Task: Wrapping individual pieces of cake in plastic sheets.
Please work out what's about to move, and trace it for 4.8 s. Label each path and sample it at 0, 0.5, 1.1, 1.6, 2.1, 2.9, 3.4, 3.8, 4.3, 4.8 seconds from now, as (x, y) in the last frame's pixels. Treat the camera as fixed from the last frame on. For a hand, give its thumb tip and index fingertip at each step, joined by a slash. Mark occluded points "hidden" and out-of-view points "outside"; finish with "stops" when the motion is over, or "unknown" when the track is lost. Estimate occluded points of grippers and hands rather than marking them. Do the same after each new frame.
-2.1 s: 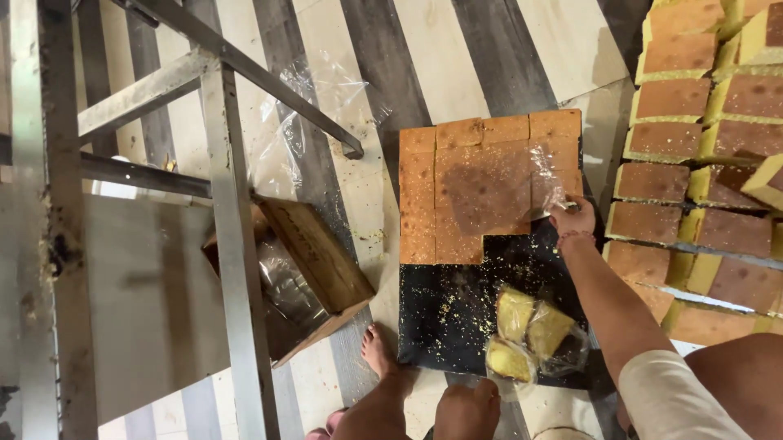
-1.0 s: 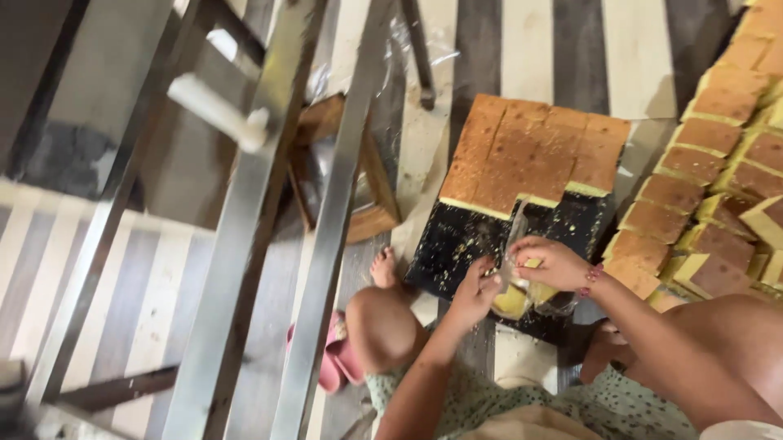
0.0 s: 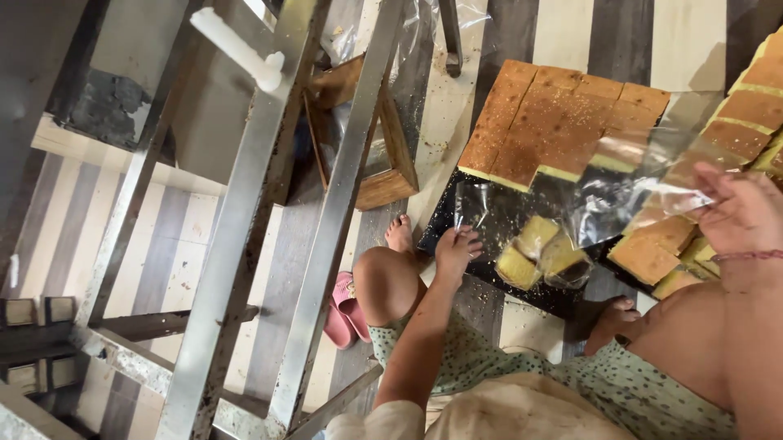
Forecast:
clear plastic sheet: (630, 189) (718, 136) (694, 127) (566, 183) (558, 190) (533, 218) (522, 211) (517, 207) (487, 232) (489, 225)
clear plastic sheet: (480, 208) (465, 236) (441, 261) (447, 270) stops
left hand: (466, 232)/(470, 229) (443, 255)/(438, 253) (458, 270)/(459, 269) (518, 241)/(514, 232) (510, 227)/(513, 227) (533, 229)/(538, 220) (509, 202)/(520, 216) (526, 221)/(529, 219) (537, 233)/(521, 234) (510, 228)/(490, 240)
right hand: (722, 180)/(735, 175) (762, 169)/(761, 166) (727, 169)/(731, 169) (618, 192)/(630, 191) (660, 146)/(670, 144) (550, 222)/(544, 207) (537, 235)/(532, 225) (540, 222)/(542, 224) (534, 230)/(537, 227) (548, 221)/(557, 216)

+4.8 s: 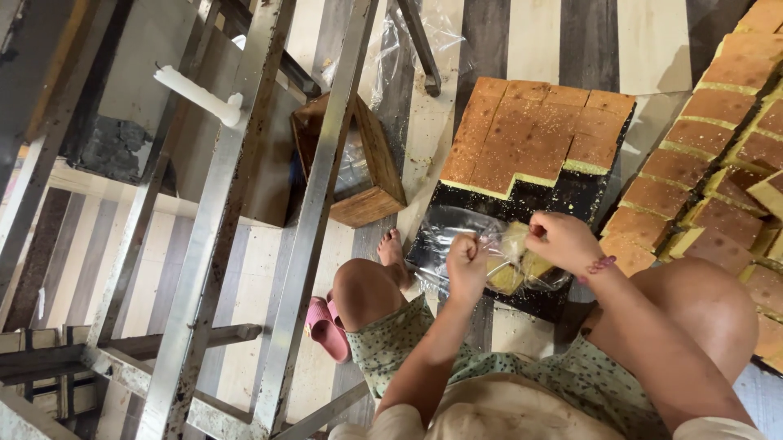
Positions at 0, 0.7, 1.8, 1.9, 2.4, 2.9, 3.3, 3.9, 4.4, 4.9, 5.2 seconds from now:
clear plastic sheet: (471, 242) (512, 237) (524, 219) (528, 223) (456, 253) (479, 264) (468, 259) (465, 263) (475, 255) (472, 234) (475, 239)
square sponge cake piece with brown top: (538, 164) (538, 164) (538, 164) (538, 164) (538, 164) (538, 164) (542, 147) (531, 177) (542, 186) (494, 287) (477, 308)
left hand: (491, 245)/(472, 256) (482, 234)/(475, 246) (533, 263)/(538, 256) (534, 264)/(539, 259) (439, 243)/(445, 238) (475, 265)/(477, 258) (472, 261)/(474, 258) (469, 264)/(472, 259) (466, 250)/(473, 244) (483, 249)/(491, 248) (496, 271)/(501, 271)
right hand: (528, 238)/(536, 234) (547, 216)/(545, 205) (517, 222)/(523, 192) (525, 204)/(515, 195) (514, 247)/(498, 236) (553, 214)/(548, 182) (529, 193)/(527, 171) (518, 222)/(532, 195) (531, 221)/(552, 212) (519, 306)/(531, 248) (508, 316)/(505, 261)

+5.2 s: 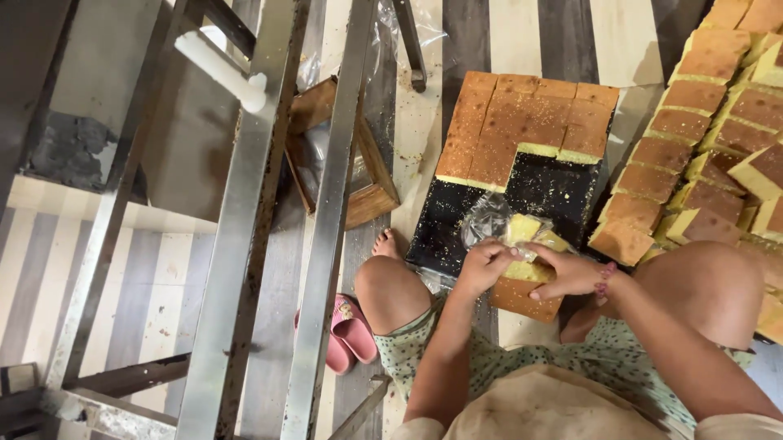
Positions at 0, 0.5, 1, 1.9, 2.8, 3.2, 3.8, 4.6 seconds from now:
clear plastic sheet: (489, 224) (514, 215) (513, 226) (515, 238) (529, 230) (534, 234) (528, 238) (537, 227)
square sponge cake piece with brown top: (529, 291) (545, 275) (541, 280) (544, 291) (554, 264) (559, 254) (554, 253) (558, 236)
left hand: (515, 254)/(519, 253) (531, 262)/(531, 257) (516, 259)/(517, 252) (517, 273)/(523, 265) (516, 258)/(513, 252) (520, 265)/(521, 258) (533, 276)/(528, 272) (536, 285)/(538, 280)
right hand: (534, 298)/(521, 243) (547, 281)/(549, 246) (544, 276)/(542, 261) (530, 277)/(523, 263) (558, 258)/(545, 252) (565, 251)/(549, 247) (551, 261)/(542, 249) (547, 248)/(564, 237)

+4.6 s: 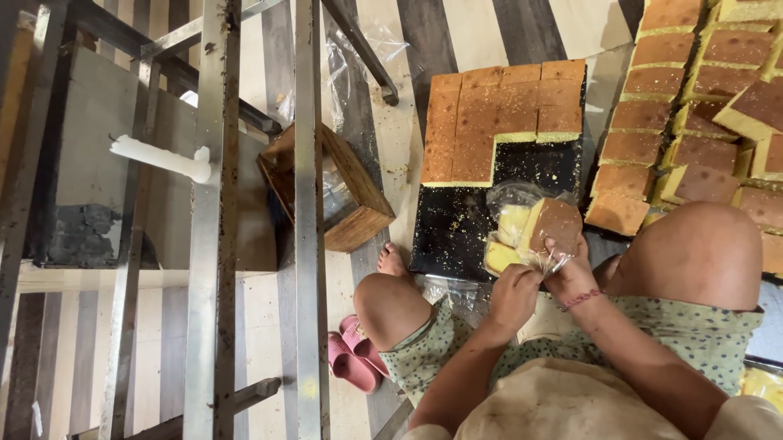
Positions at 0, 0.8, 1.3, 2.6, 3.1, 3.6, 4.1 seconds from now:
clear plastic sheet: (536, 220) (538, 229) (542, 234) (544, 285) (538, 285) (582, 248) outside
square sponge cake piece with brown top: (551, 230) (550, 238) (549, 224) (541, 280) (532, 281) (579, 239) outside
plastic-wrapped yellow cake piece: (500, 257) (500, 257) (500, 257) (487, 266) (489, 270) (509, 267) (521, 262)
left hand: (538, 280)/(539, 275) (528, 276)/(527, 269) (546, 292)/(550, 286) (511, 297)/(509, 285) (494, 278)/(495, 268) (493, 268)/(502, 263) (497, 260)/(505, 255)
right hand: (549, 240)/(568, 227) (548, 244)/(540, 241) (545, 216)/(533, 215) (550, 267)/(559, 264) (545, 267)/(528, 267) (630, 249)/(608, 226) outside

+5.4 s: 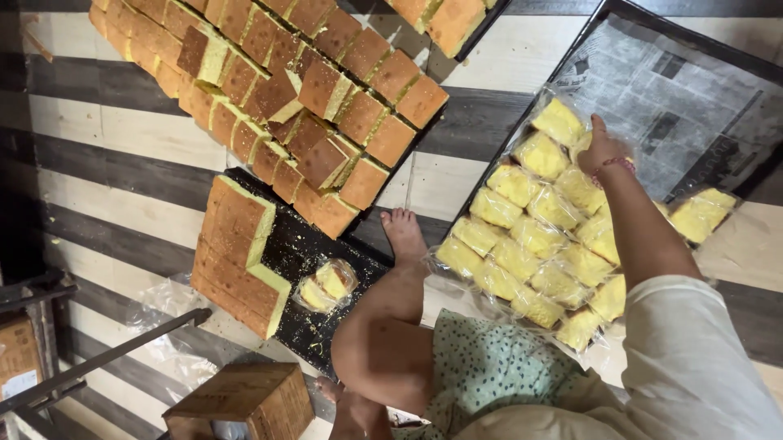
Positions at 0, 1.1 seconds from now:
plastic-wrapped yellow cake piece: (585, 149) (610, 194)
left hand: (355, 407)/(349, 399) (493, 280)/(476, 250)
right hand: (579, 152)/(596, 116) (486, 272)/(521, 242)

